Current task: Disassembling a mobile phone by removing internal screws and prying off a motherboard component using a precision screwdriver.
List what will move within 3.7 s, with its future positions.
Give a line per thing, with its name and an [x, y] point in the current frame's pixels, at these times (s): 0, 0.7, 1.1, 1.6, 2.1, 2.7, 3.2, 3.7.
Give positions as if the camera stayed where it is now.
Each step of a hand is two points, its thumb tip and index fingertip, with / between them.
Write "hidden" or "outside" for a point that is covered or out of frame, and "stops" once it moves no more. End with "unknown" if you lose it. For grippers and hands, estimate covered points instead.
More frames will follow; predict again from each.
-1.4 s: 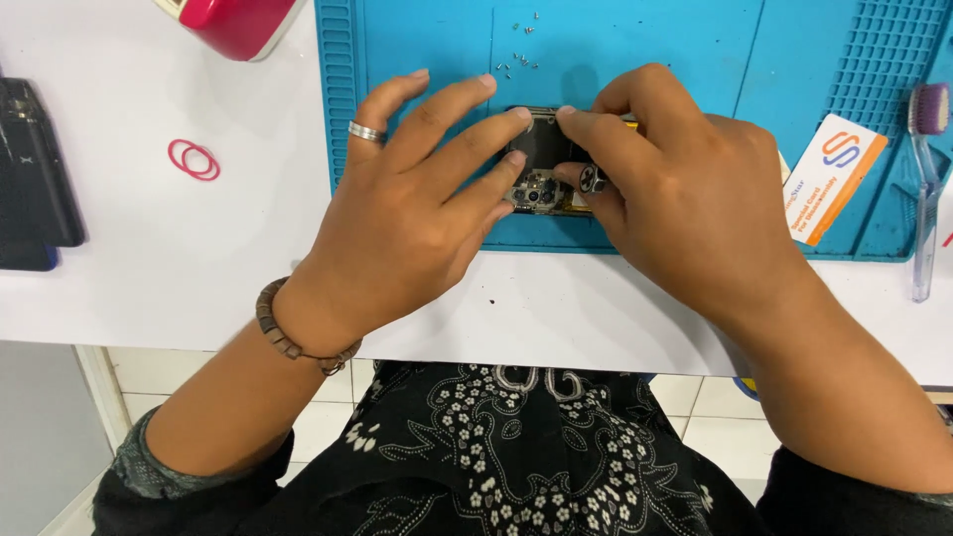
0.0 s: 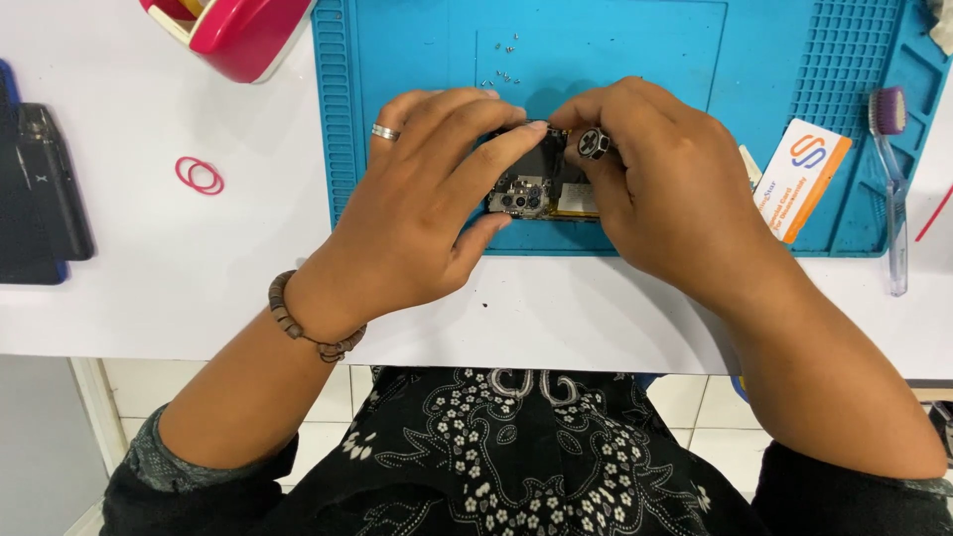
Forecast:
precision screwdriver: [591, 144] [601, 151] [686, 177] [584, 238] [586, 208] [597, 208] [586, 257] [645, 241]
black motherboard cover with graphite flap: [532, 167] [532, 165] [539, 148] [534, 128] [533, 134] [534, 140] [539, 143] [537, 155]
left hand: [511, 211]/[536, 134] [510, 213]/[531, 139] [512, 180]/[523, 139] [504, 158]/[517, 122] [508, 165]/[520, 127] [510, 165]/[521, 128] [516, 173]/[524, 130] [521, 196]/[526, 148]
right hand: [599, 148]/[568, 126] [578, 177]/[579, 117] [662, 155]/[657, 165] [604, 180]/[568, 182] [607, 180]/[584, 166] [620, 188]/[591, 165] [592, 200]/[565, 201] [647, 181]/[612, 166]

